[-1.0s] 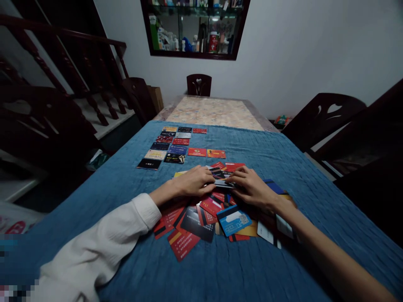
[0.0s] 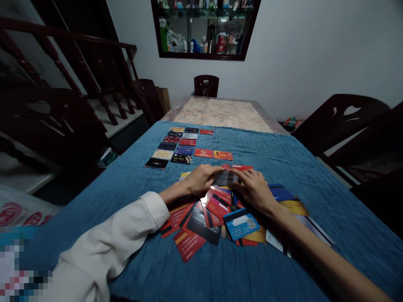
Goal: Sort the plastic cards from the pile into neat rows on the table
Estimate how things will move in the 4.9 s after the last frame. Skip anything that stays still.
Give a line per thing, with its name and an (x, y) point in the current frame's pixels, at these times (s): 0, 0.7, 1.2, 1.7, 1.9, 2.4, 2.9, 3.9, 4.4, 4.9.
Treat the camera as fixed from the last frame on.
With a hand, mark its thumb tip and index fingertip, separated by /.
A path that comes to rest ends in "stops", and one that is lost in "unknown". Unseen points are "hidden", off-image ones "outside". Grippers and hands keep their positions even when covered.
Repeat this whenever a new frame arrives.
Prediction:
silver-gray plastic card: (227, 178) (224, 176) (213, 164) (197, 142) (194, 137) (190, 132) stops
left hand: (213, 177)/(225, 171) (214, 177)/(223, 167) (205, 171)/(214, 158) (190, 150)/(194, 142) (187, 143)/(189, 138) (183, 137)/(186, 131) (183, 139)/(186, 135) (183, 140)/(186, 139) (183, 138)/(186, 138) (198, 144)/(201, 141)
right hand: (235, 182)/(228, 171) (234, 182)/(229, 166) (224, 172)/(222, 159) (207, 151)/(205, 141) (203, 145)/(201, 137) (197, 138)/(196, 132) (196, 140)/(196, 137) (197, 139)/(195, 139) (201, 140)/(196, 136) (214, 144)/(208, 141)

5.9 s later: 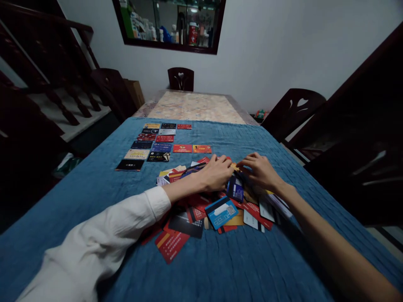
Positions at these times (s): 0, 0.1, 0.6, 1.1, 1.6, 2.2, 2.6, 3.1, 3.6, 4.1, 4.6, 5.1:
dark blue plastic card: hidden hidden (250, 178) (237, 181) (230, 179) (229, 173) (230, 171) (232, 169) (219, 170) (205, 169) (195, 170) (191, 168)
left hand: (226, 179)/(231, 174) (232, 182)/(236, 176) (247, 186)/(245, 182) (233, 184)/(232, 180) (224, 185)/(221, 183) (216, 171)/(220, 176) (214, 171)/(220, 174) (225, 167)/(230, 164) (212, 164)/(218, 164) (196, 166)/(197, 168) (188, 167)/(188, 168) (183, 168)/(183, 167)
right hand: (239, 168)/(235, 168) (246, 172)/(240, 170) (253, 183)/(246, 174) (238, 184)/(234, 175) (234, 184)/(230, 176) (239, 177)/(235, 177) (241, 174)/(237, 173) (241, 168)/(235, 166) (223, 163)/(215, 155) (203, 176)/(209, 160) (201, 177)/(203, 164) (195, 176)/(199, 164)

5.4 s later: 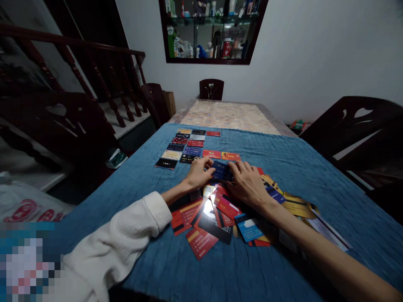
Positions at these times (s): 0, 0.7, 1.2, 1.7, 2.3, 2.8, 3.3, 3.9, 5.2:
dark blue plastic card: (221, 171) (216, 168) (205, 162) (194, 149) stops
left hand: (213, 169)/(213, 168) (205, 173)/(213, 159) (196, 169)/(201, 158) (187, 154)/(191, 144) (184, 153)/(189, 147) (184, 154)/(189, 150) (184, 154)/(189, 152) (183, 153)/(188, 153) (220, 163)/(222, 161)
right hand: (226, 178)/(228, 166) (227, 175)/(224, 165) (216, 169)/(210, 158) (205, 155)/(201, 146) (201, 154)/(198, 148) (200, 155)/(198, 151) (200, 155)/(199, 152) (200, 156)/(199, 153) (241, 164)/(236, 162)

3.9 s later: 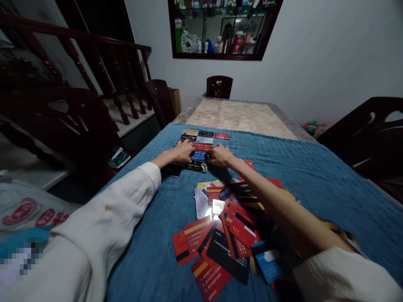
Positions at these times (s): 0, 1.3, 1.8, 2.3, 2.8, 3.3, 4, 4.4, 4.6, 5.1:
dark blue plastic card: (306, 233) (306, 233) (306, 233) (317, 236) (309, 232) (315, 227) (304, 211) (302, 208) (303, 207) (307, 207)
left hand: (189, 158)/(194, 157) (232, 173)/(234, 171) (273, 215)/(268, 206) (293, 238)/(280, 218) (283, 228)/(274, 209) (278, 217)/(265, 212) (259, 191)/(263, 196) (257, 191)/(262, 195) (254, 190)/(261, 193) (266, 187)/(272, 186)
right hand: (208, 161)/(206, 157) (257, 176)/(250, 172) (302, 207)/(281, 198) (306, 226)/(283, 205) (291, 222)/(278, 204) (294, 215)/(280, 206) (290, 201)/(281, 195) (290, 201)/(281, 196) (293, 198)/(288, 196) (285, 186)/(275, 183)

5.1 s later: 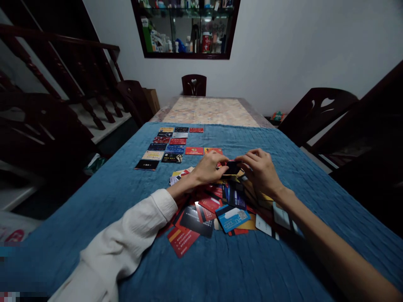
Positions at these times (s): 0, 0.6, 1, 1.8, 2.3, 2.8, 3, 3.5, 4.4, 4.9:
dark blue plastic card: (232, 168) (223, 167) (215, 169) (215, 166) (215, 163) (208, 159) (199, 156) (179, 148) (173, 149) (173, 149)
left hand: (226, 167)/(231, 165) (214, 165)/(219, 165) (205, 169)/(211, 168) (203, 169)/(212, 159) (203, 167)/(211, 155) (198, 167)/(206, 151) (190, 163)/(197, 149) (172, 155)/(178, 145) (166, 154)/(170, 149) (166, 155)/(171, 150)
right hand: (238, 163)/(233, 162) (229, 167)/(223, 162) (224, 168)/(217, 164) (226, 168)/(220, 162) (224, 170)/(221, 156) (216, 166)/(216, 152) (209, 162)/(208, 149) (190, 154)/(187, 142) (182, 154)/(181, 147) (182, 154)/(181, 149)

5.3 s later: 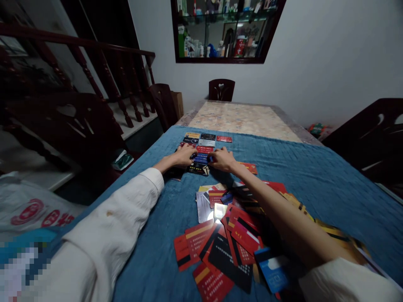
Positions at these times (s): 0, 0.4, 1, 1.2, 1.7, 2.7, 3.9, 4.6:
red plastic card: (276, 187) (276, 187) (276, 187) hidden hidden (267, 185) (269, 183) (270, 178)
left hand: (192, 161)/(197, 157) (191, 160)/(197, 158) (192, 159)/(196, 159) (194, 159)/(198, 159) (208, 164)/(212, 163) (260, 184)/(258, 185) (263, 179)/(266, 178) (261, 173)/(264, 176)
right hand: (209, 164)/(208, 159) (209, 164)/(207, 159) (216, 161)/(212, 156) (227, 160)/(222, 156) (257, 170)/(253, 169) (275, 184)/(272, 181) (277, 176)/(275, 177) (280, 171)/(275, 172)

